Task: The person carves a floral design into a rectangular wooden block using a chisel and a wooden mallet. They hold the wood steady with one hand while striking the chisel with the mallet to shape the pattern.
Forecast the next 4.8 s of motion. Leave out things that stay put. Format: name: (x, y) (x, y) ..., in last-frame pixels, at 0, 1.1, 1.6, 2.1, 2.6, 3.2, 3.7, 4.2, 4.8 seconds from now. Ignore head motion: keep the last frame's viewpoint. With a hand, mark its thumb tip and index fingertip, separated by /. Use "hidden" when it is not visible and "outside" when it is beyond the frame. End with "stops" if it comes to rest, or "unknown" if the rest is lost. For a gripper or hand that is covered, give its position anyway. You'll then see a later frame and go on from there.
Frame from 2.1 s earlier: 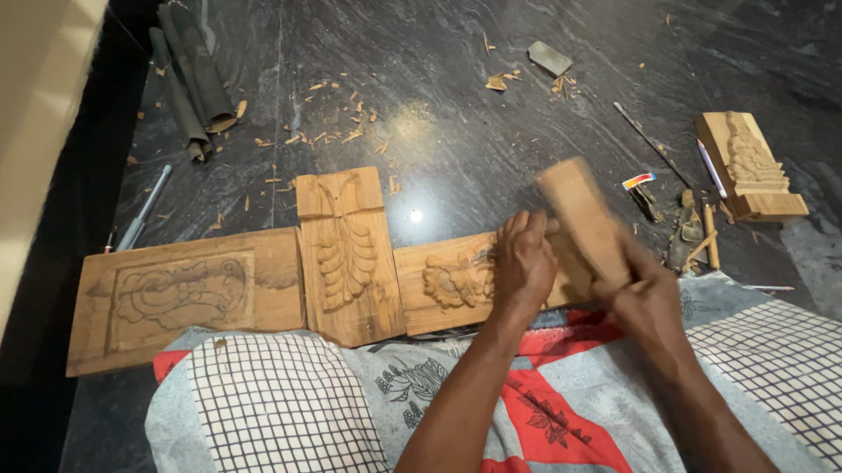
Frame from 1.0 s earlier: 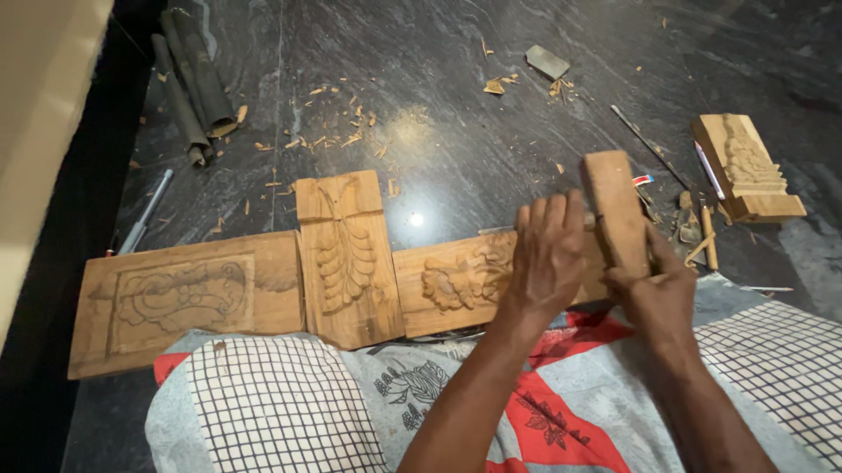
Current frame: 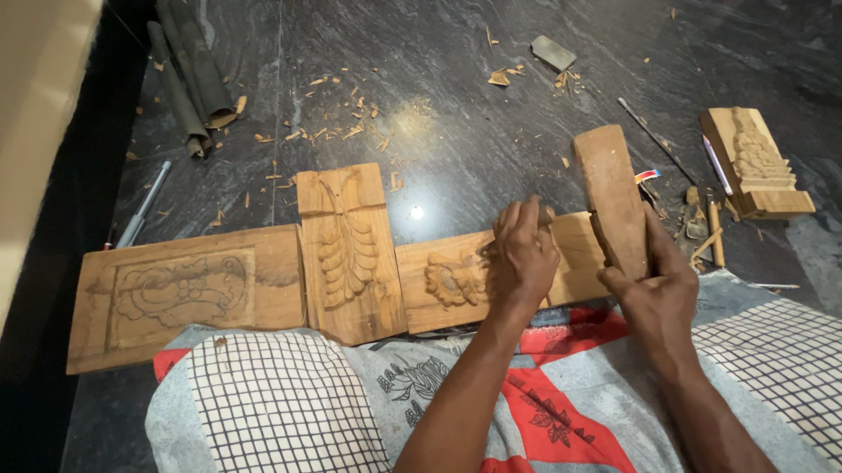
wooden mallet: (617, 208) (646, 210) (584, 222) (588, 225) (585, 230) (606, 219) (607, 213) (588, 214) (621, 210)
wood-handled chisel: (533, 221) (536, 229) (542, 225) (544, 223) (540, 226) (564, 214) (545, 226) stops
left hand: (536, 230)/(535, 199) (546, 229)/(551, 211) (538, 232)/(544, 208) (539, 233)/(546, 223) (537, 237)/(541, 229) (550, 229)/(557, 197) (538, 232)/(546, 212) (538, 233)/(542, 213) (538, 233)/(543, 220)
right hand: (605, 272)/(644, 208) (625, 269)/(659, 206) (597, 277)/(624, 214) (599, 278)/(620, 219) (594, 283)/(612, 224) (604, 275)/(623, 218) (604, 276)/(632, 214) (593, 279)/(625, 211) (603, 278)/(631, 223)

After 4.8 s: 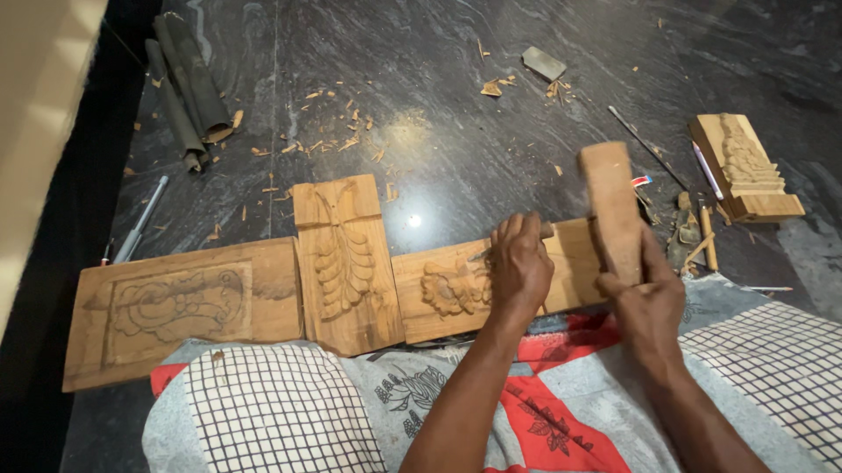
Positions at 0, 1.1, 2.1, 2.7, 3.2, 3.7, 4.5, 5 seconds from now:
wooden mallet: (616, 217) (622, 217) (588, 220) (575, 225) (600, 217) (583, 220) (570, 240) (560, 231)
wood-handled chisel: (539, 233) (550, 225) (536, 228) (532, 224) (540, 228) (532, 224) (431, 244) (432, 265)
left hand: (535, 240)/(539, 228) (544, 231)/(550, 200) (532, 241)/(542, 226) (531, 239)/(531, 213) (535, 236)/(539, 208) (527, 236)/(530, 207) (438, 235)/(429, 221) (449, 264)/(444, 263)
right hand: (599, 284)/(625, 230) (609, 276)/(632, 223) (584, 280)/(612, 223) (588, 281)/(608, 221) (600, 278)/(621, 220) (586, 281)/(607, 223) (574, 290)/(587, 242) (558, 280)/(591, 253)

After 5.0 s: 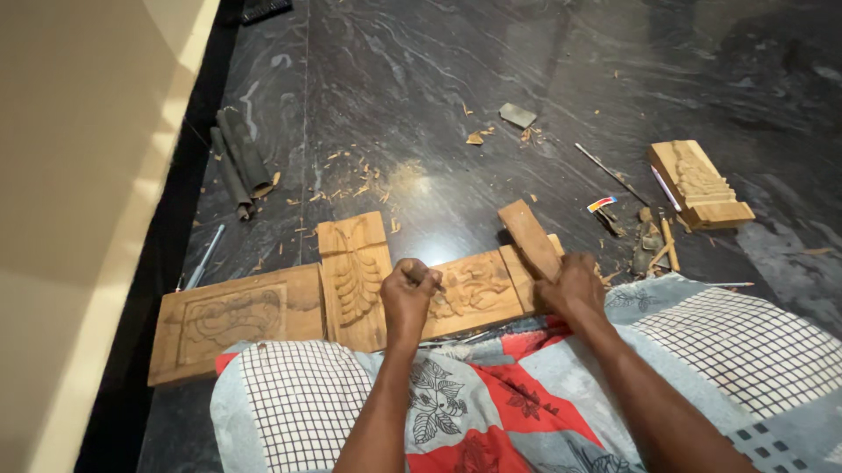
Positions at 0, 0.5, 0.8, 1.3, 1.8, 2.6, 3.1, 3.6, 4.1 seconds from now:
wooden mallet: (533, 242) (533, 234) (536, 235) (540, 208) (521, 195) (570, 201) (562, 230) (577, 248) (685, 210)
wood-handled chisel: (420, 275) (429, 315) (425, 330) (442, 322) (459, 340) (475, 239) (460, 277) (424, 268) (485, 249)
rectangular wooden block with floral carving: (482, 289) (479, 292) (481, 292) (496, 280) (498, 270) (482, 251) (471, 266) (479, 275) (483, 276)
left hand: (434, 273)/(429, 272) (440, 310)/(435, 306) (431, 316)/(438, 322) (454, 316)/(452, 314) (463, 333)/(452, 327) (470, 246)/(468, 239) (449, 286)/(451, 256) (432, 277)/(431, 254) (497, 251)/(494, 231)
right hand: (534, 285)/(563, 259) (526, 270)/(561, 251) (525, 267)/(565, 250) (538, 246)/(571, 219) (533, 231)/(540, 200) (549, 236)/(577, 234) (553, 271)/(588, 261) (564, 280)/(580, 278) (669, 245)/(668, 248)

